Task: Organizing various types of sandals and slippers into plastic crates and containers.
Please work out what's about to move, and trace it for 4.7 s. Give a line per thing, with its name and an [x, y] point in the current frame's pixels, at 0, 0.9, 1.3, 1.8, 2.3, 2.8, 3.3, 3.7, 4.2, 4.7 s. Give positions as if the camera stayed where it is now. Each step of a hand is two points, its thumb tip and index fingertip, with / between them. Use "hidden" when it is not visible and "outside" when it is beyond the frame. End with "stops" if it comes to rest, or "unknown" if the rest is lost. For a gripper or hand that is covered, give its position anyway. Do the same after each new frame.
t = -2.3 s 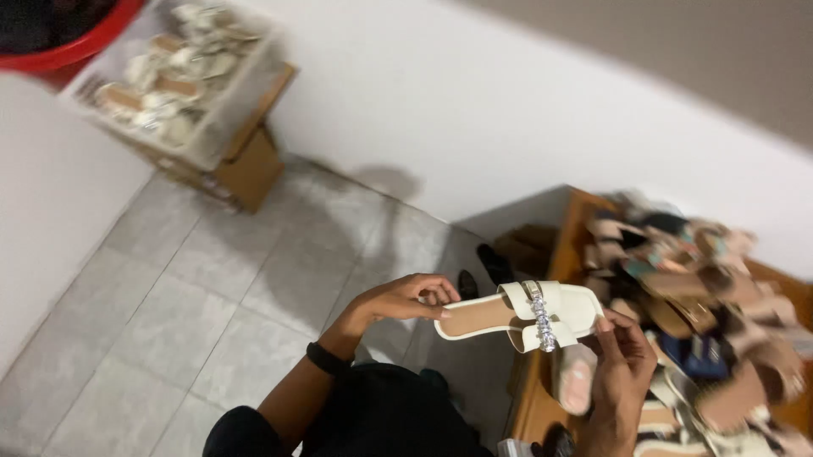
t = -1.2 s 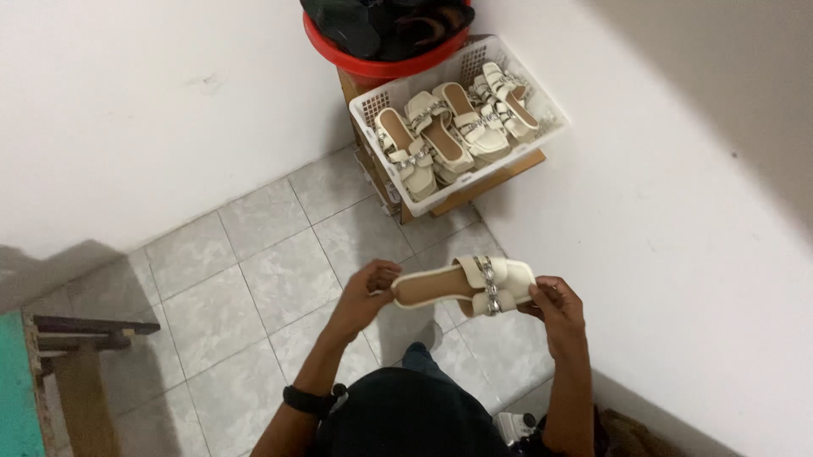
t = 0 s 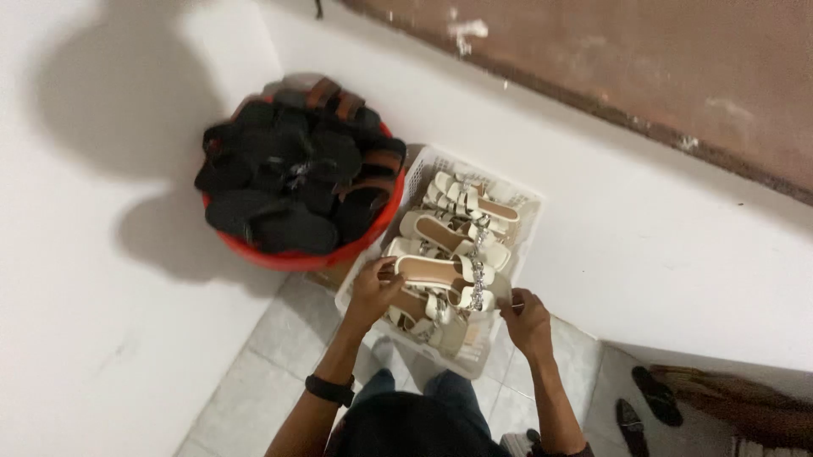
cream slide sandal with rhinestone strap: [447, 278] [483, 191] [473, 217] [478, 213] [480, 214] [477, 198] [455, 213] [455, 213] [455, 213] hidden
left hand: [403, 274]/[396, 258] [461, 180]/[452, 167] [455, 202]/[451, 190] [456, 200]/[447, 183] [455, 202]/[445, 184] [458, 195]/[452, 173] [419, 193]/[426, 181] [445, 272]/[460, 255] outside/[675, 445] outside
right hand: [504, 299]/[511, 293] [528, 209]/[540, 207] [520, 220]/[526, 206] [515, 213]/[521, 214] [514, 218]/[524, 214] [518, 216]/[531, 208] [523, 248]/[540, 233] [546, 345]/[567, 328] outside outside

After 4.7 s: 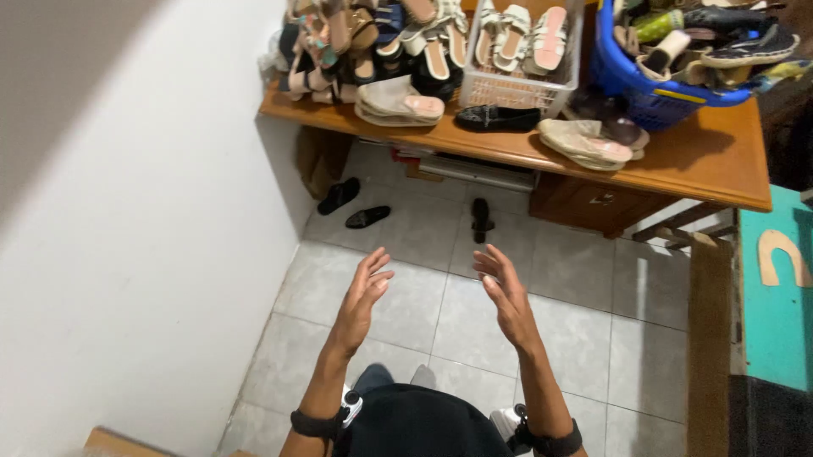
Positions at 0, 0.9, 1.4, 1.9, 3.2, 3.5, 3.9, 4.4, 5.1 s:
cream slide sandal with rhinestone strap: [511, 36] [511, 36] [511, 36] [511, 36] [512, 8] [522, 5] [488, 11] [413, 87] [334, 309]
left hand: [383, 283]/[382, 249] [429, 94]/[430, 83] [462, 48]/[461, 43] [479, 41]/[473, 41] [480, 30]/[479, 34] [481, 5]/[480, 10] outside [367, 90]/[370, 95] [322, 382]/[319, 376]
right hand: [483, 281]/[485, 249] [525, 115]/[533, 105] [535, 47]/[543, 41] [514, 33]/[512, 39] [517, 38]/[515, 39] [538, 42]/[535, 41] [524, 60]/[519, 61] [462, 85]/[455, 88] [352, 246]/[342, 250]

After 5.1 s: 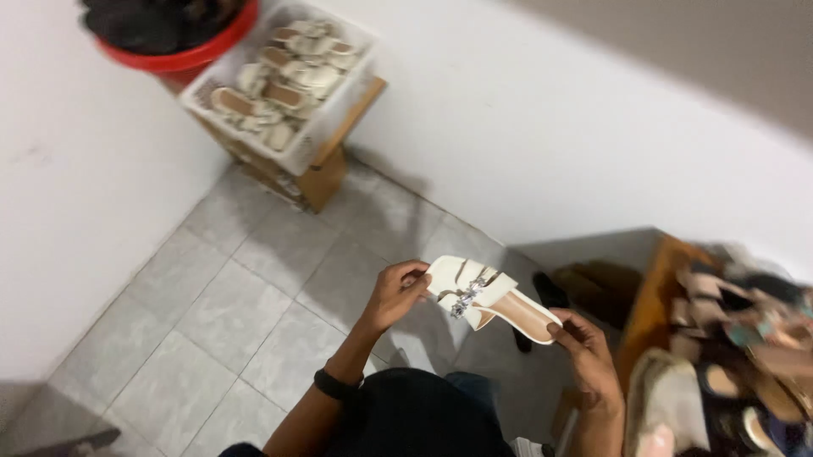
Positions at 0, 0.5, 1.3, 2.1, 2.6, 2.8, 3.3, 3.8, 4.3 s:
cream slide sandal with rhinestone strap: [490, 298] [316, 226] [255, 115] [213, 87] [223, 96] [224, 97] [223, 94] [208, 77] [217, 86]
left hand: [429, 278]/[433, 275] [265, 243]/[268, 234] [215, 133]/[217, 126] [193, 90]/[201, 89] [205, 98]/[210, 94] [207, 100]/[210, 96] [205, 99]/[206, 97] [199, 84]/[211, 72] [207, 100]/[222, 87]
right hand: [551, 327]/[547, 315] [390, 224]/[385, 218] [322, 127]/[322, 126] [268, 120]/[273, 115] [267, 130]/[276, 124] [269, 129]/[279, 124] [267, 128]/[279, 123] [263, 122]/[269, 114] [270, 130]/[274, 123]

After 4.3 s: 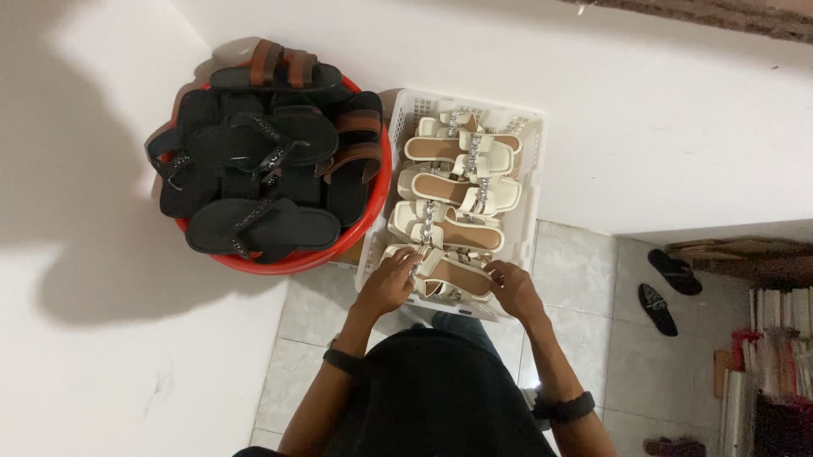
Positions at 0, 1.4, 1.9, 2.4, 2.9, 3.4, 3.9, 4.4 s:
cream slide sandal with rhinestone strap: [441, 272] [397, 259] stops
left hand: [411, 280]/[420, 255] [651, 380]/[649, 335] outside outside outside outside outside outside
right hand: [488, 281]/[486, 268] [732, 435]/[728, 403] outside outside outside outside outside outside

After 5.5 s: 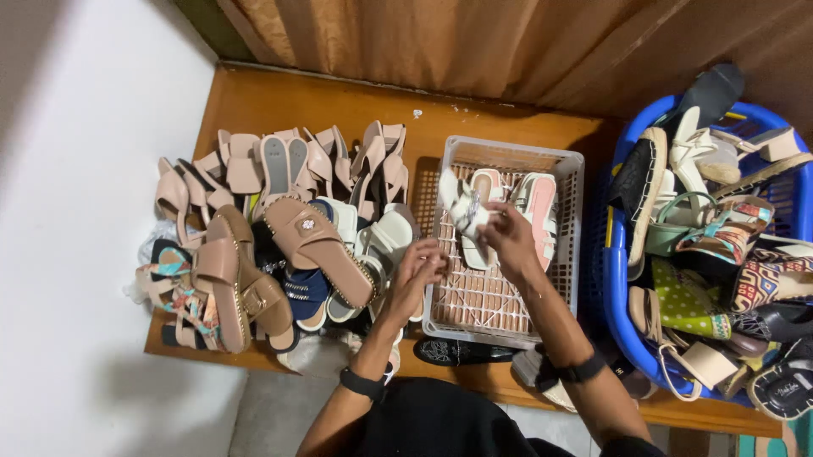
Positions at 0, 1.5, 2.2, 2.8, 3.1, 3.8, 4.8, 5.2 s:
cream slide sandal with rhinestone strap: [465, 213] outside outside outside outside outside outside outside
left hand: [433, 257]/[436, 242] outside outside outside outside outside outside outside
right hand: [482, 227]/[487, 208] outside outside outside outside outside outside outside

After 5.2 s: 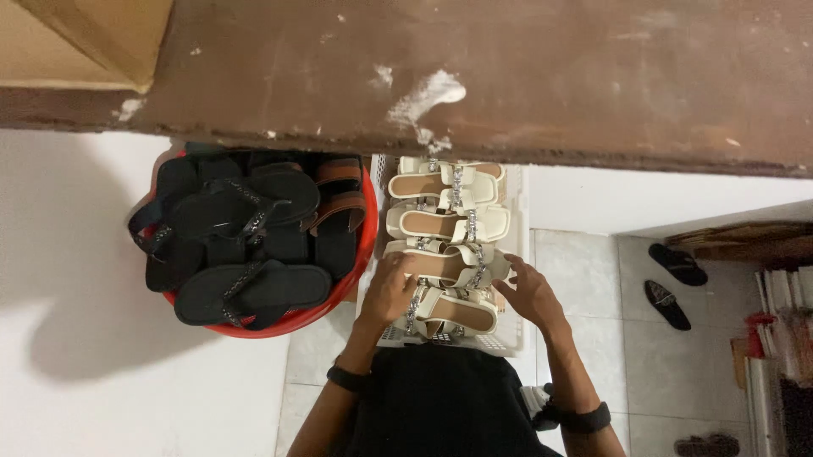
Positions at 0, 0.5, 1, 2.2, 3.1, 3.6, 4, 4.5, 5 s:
cream slide sandal with rhinestone strap: [453, 265] [454, 262] [453, 263] [506, 328] hidden hidden hidden hidden hidden
left hand: [416, 276]/[412, 256] [425, 292]/[418, 269] [431, 294]/[417, 272] [522, 424]/[528, 386] outside outside outside outside outside
right hand: [493, 281]/[507, 253] [501, 280]/[502, 258] [503, 279]/[499, 254] outside outside outside outside outside outside

